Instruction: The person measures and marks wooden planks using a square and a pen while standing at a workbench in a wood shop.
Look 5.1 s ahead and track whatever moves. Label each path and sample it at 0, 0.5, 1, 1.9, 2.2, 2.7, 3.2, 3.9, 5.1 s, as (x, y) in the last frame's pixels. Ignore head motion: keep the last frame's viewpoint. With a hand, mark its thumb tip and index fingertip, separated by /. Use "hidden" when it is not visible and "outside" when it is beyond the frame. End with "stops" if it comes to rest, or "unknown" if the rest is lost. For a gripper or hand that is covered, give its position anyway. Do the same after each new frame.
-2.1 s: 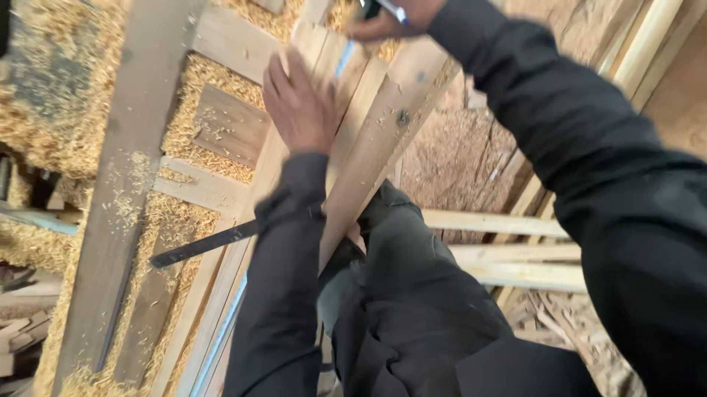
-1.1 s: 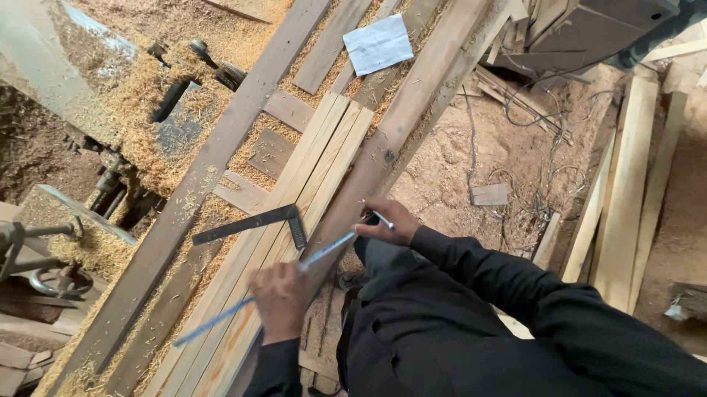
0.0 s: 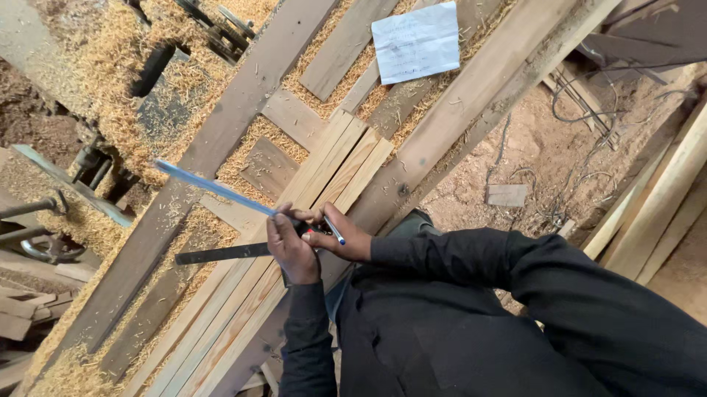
black and red tape measure: (302, 228) (317, 199) (326, 184) (326, 179) (320, 175) stops
blue and white pen: (333, 229) (399, 179) (395, 125) (418, 148) (380, 162) (380, 167) (378, 166) (382, 162) (395, 151)
left hand: (280, 217)/(294, 208) (318, 191)/(320, 192) (330, 178)/(325, 184) (330, 174)/(323, 179) stops
right hand: (309, 239)/(319, 224) (374, 169)/(380, 161) (373, 125)/(375, 118) (390, 141)/(387, 134) (355, 162)/(352, 156) (355, 162)/(352, 156) (354, 161)/(353, 157) (360, 159)/(358, 154) (373, 143)/(371, 139)

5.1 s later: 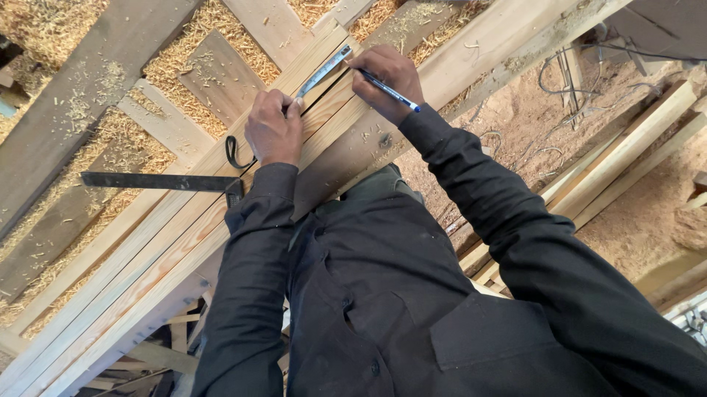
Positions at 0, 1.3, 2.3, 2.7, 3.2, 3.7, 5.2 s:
black and red tape measure: (288, 109) (422, 79) outside stops
blue and white pen: (386, 89) (420, 92) (391, 135) (409, 107) (399, 117) (366, 117) (369, 118)
black metal try square: (186, 182) (186, 182) (330, 84) (363, 43) (345, 82) (317, 84) (319, 83)
left hand: (300, 103)/(290, 111) (300, 165)/(287, 154) (343, 162)/(324, 141) (302, 88)/(269, 64) (317, 106)/(271, 66) (338, 165)/(312, 84) (336, 160)/(319, 85)
right hand: (359, 73)/(357, 67) (392, 82)/(402, 60) (370, 147)/(368, 159) (384, 115)/(374, 119) (378, 127)/(380, 139) (346, 127)/(356, 144) (354, 127)/(357, 137)

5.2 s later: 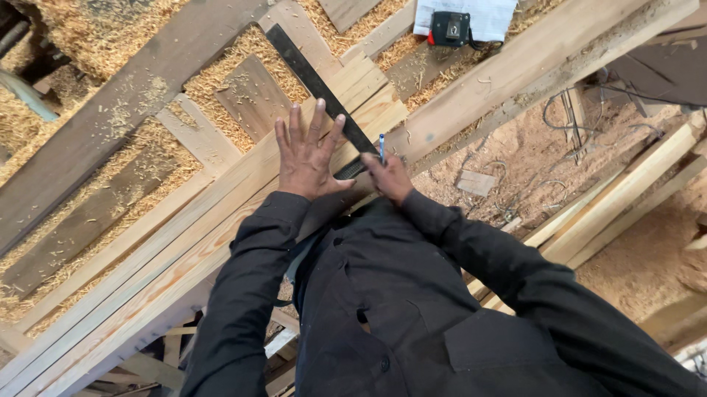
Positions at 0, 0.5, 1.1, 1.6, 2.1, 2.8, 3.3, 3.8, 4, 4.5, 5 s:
blue and white pen: (382, 149) (369, 111) (386, 130) (390, 144) (402, 141) (412, 104) (408, 149) stops
black metal try square: (337, 112) (339, 116) (342, 112) (340, 108) (346, 106) (348, 103) stops
left hand: (350, 185)/(342, 116) (350, 188)/(343, 118) (351, 187)/(344, 116) (352, 181)/(344, 110) (356, 177)/(350, 106) (357, 178)/(352, 106) (358, 174)/(352, 102) stops
right hand: (368, 155)/(369, 165) (352, 102)/(344, 88) (363, 126)/(353, 111) (372, 148)/(372, 160) (391, 138)/(391, 146) (379, 107)/(382, 105) (394, 149)/(395, 151) (386, 140)/(380, 153) stops

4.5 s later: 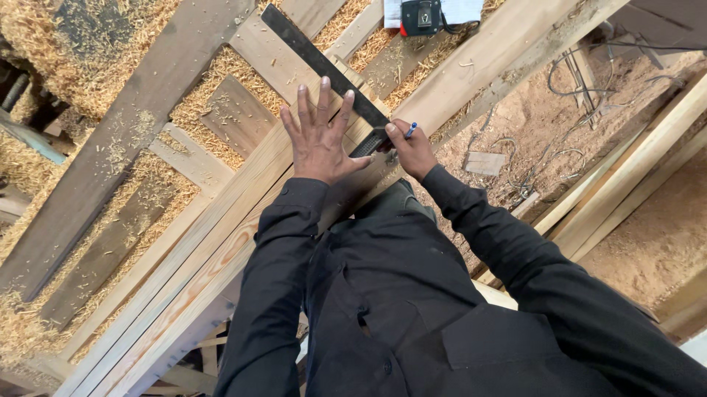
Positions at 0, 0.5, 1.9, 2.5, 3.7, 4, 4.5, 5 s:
blue and white pen: (410, 131) (409, 130) (412, 111) (415, 132) (111, 356) (72, 346) (78, 354) (70, 350)
black metal try square: (346, 90) (345, 90) (345, 89) (366, 83) (143, 382) (110, 376) (112, 372) (111, 365)
left hand: (369, 162)/(351, 90) (368, 162)/(349, 90) (367, 158)/(346, 87) (384, 161)/(361, 89) outside outside/(165, 396) (133, 391)/(159, 382) (135, 380)/(155, 374)
right hand: (389, 126)/(386, 140) (387, 125)/(384, 137) (384, 105)/(376, 98) (404, 123)/(402, 125) (122, 365)/(121, 356) (83, 352)/(81, 344) (89, 359)/(87, 356) (88, 355)/(86, 354)

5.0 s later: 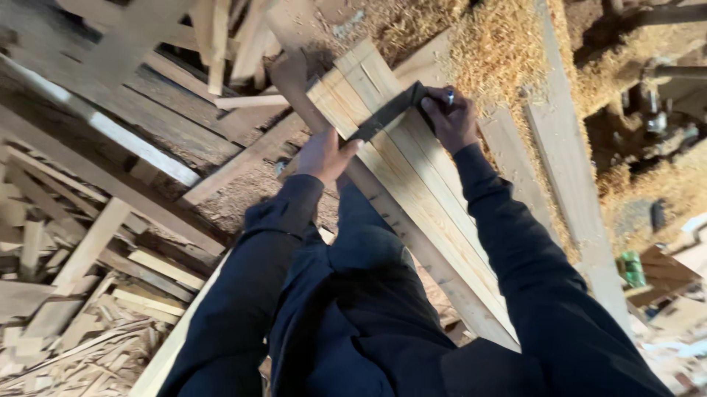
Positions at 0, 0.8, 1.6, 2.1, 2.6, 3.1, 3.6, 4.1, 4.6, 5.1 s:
blue and white pen: (450, 97) (449, 93) (378, 114) (396, 87) (433, 55) (440, 73) (423, 67) (423, 71) (424, 73) (378, 90)
black metal try square: (390, 112) (386, 109) (384, 105) (375, 114) (382, 105) (387, 97) (370, 85) (369, 87) (371, 87) (352, 104)
left hand: (362, 145)/(336, 139) (358, 138)/(343, 150) (351, 139)/(342, 143) (353, 137)/(341, 143) (351, 136)/(338, 145) (354, 131)/(338, 143) (336, 120)/(324, 133) (334, 120)/(322, 133) (334, 120)/(324, 132) (337, 120)/(329, 125)
right hand: (425, 102)/(425, 94) (422, 97)/(421, 88) (370, 109)/(366, 116) (383, 83)/(382, 95) (410, 67)/(409, 65) (433, 78)/(432, 62) (401, 70)/(404, 54) (401, 71)/(402, 56) (400, 73)/(403, 56) (360, 100)/(357, 94)

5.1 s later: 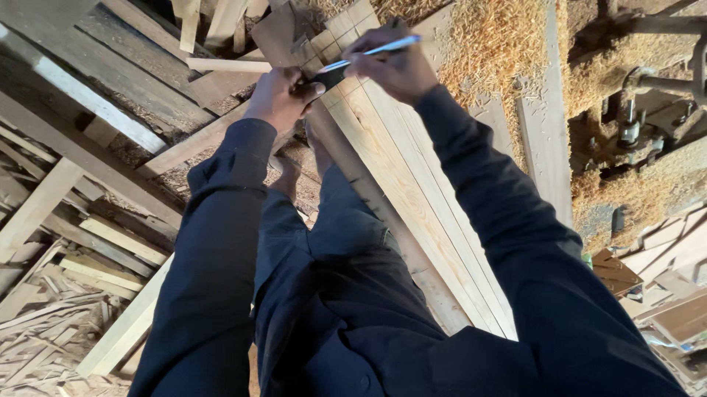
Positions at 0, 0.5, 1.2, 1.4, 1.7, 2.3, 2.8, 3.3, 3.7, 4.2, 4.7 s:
blue and white pen: (371, 53) (388, 22) (425, 6) (398, 22) (356, 46) outside (455, 30) (504, 272) outside outside outside
black metal try square: (340, 71) (356, 63) (368, 62) (365, 61) (338, 78) (372, 58) (397, 55) (453, 253) (411, 373) (371, 393) outside
left hand: (322, 88)/(313, 93) (322, 90)/(310, 98) (327, 92)/(311, 102) (326, 91)/(310, 101) (329, 89)/(316, 96) (330, 88)/(311, 99) (347, 105)/(326, 101) (411, 28)/(401, 14) outside (429, 143)/(416, 131) (426, 254)/(424, 244)
right hand: (350, 63)/(347, 57) (368, 30)/(364, 28) (391, 23)/(398, 25) unknown

